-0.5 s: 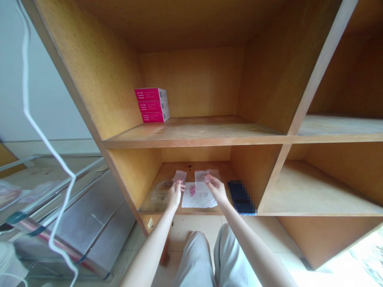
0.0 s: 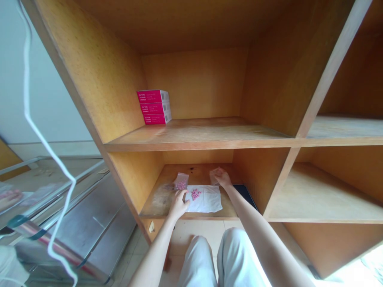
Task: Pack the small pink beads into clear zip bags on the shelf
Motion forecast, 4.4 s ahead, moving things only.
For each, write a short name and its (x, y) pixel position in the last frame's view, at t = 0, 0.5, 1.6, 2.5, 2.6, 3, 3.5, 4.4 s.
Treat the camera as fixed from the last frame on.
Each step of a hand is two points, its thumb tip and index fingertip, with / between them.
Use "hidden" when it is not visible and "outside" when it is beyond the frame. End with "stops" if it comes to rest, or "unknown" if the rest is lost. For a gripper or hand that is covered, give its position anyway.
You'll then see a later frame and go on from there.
clear zip bag: (181, 181) (181, 181) (183, 181) (181, 173) (183, 175) (188, 186) (183, 191) (182, 192)
left hand: (187, 201)/(190, 193) (188, 203)/(192, 196) (186, 184)/(187, 184) (173, 172)/(173, 172) (175, 175)/(174, 174) (177, 185)/(178, 184) (177, 188)/(175, 186) (186, 186)/(186, 187)

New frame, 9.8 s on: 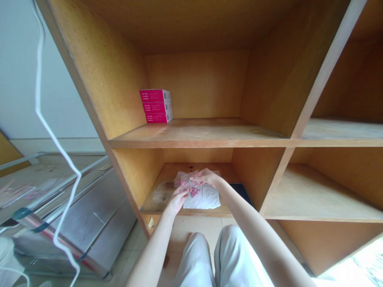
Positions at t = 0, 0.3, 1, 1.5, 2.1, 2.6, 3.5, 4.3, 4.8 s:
clear zip bag: (190, 184) (190, 184) (186, 184) (185, 185) (189, 185) (192, 186) (195, 184) (196, 182) (197, 181)
left hand: (188, 191)/(188, 183) (191, 190)/(191, 177) (185, 187)/(183, 180) (184, 189)/(183, 181) (189, 188)/(187, 182) (195, 189)/(193, 182) (201, 190)/(199, 180) (202, 185)/(202, 181) (202, 183)/(202, 179)
right hand: (190, 179)/(191, 181) (189, 183)/(189, 185) (196, 179)/(193, 182) (205, 176)/(199, 173) (207, 178)/(198, 176) stops

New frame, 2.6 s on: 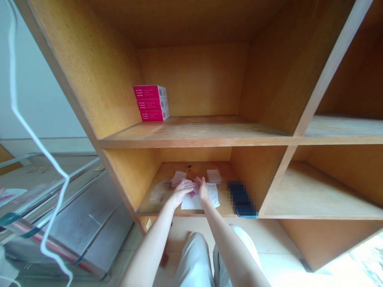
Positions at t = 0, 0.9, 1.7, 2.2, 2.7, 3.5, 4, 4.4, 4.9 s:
left hand: (193, 189)/(191, 182) (199, 191)/(197, 180) (200, 185)/(200, 181) (200, 183)/(201, 179) (197, 182)/(197, 178) (183, 187)/(185, 183) stops
right hand: (204, 178)/(195, 176) (204, 178)/(196, 177) (205, 179)/(198, 177) (205, 179)/(198, 176) (206, 179)/(199, 176) (203, 179)/(196, 177) (200, 178)/(195, 177) (191, 185)/(193, 187) (191, 186)/(195, 184)

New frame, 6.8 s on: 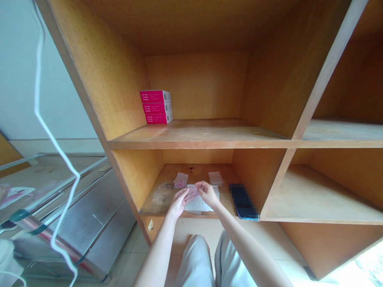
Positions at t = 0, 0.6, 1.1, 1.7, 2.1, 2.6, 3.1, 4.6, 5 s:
clear zip bag: (191, 193) (193, 198) (195, 202) (195, 205) (195, 205) (196, 206) (195, 205) (196, 186) (212, 174)
left hand: (189, 191)/(190, 189) (189, 191)/(189, 191) (191, 193)/(191, 192) (194, 195)/(194, 194) (194, 195)/(194, 195) (194, 196)/(195, 195) (193, 195)/(194, 193) (192, 192)/(192, 190) (191, 191)/(192, 190)
right hand: (200, 189)/(196, 186) (200, 190)/(200, 194) (201, 192)/(200, 195) (199, 193)/(198, 196) (198, 194)/(197, 196) (197, 194)/(197, 195) (195, 193)/(194, 195) (200, 192)/(198, 186) (213, 175)/(213, 171)

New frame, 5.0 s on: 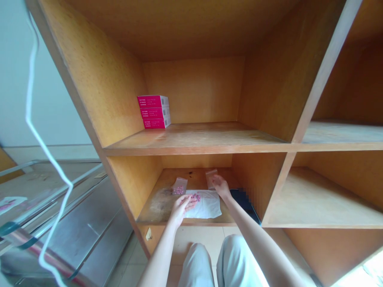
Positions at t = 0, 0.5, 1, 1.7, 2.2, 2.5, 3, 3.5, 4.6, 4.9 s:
clear zip bag with pink beads: (180, 187) (180, 187) (180, 187) (180, 187) (181, 186) (181, 186) (181, 186) (177, 179) (185, 193) (182, 196)
left hand: (190, 198)/(191, 197) (190, 197)/(192, 197) (190, 198)/(191, 197) (180, 195)/(183, 193) (183, 191)/(183, 184) (183, 192)/(184, 189) (183, 186)/(182, 186) (175, 179)/(174, 177) (175, 193)/(174, 191) (179, 197)/(175, 190)
right hand: (212, 180)/(212, 176) (217, 189)/(220, 181) (219, 189)/(222, 182) (211, 197)/(209, 192) (213, 197)/(209, 191) (214, 196)/(210, 192) (215, 196)/(211, 192) (215, 195)/(212, 192) (194, 194)/(193, 194) (191, 197)/(190, 197)

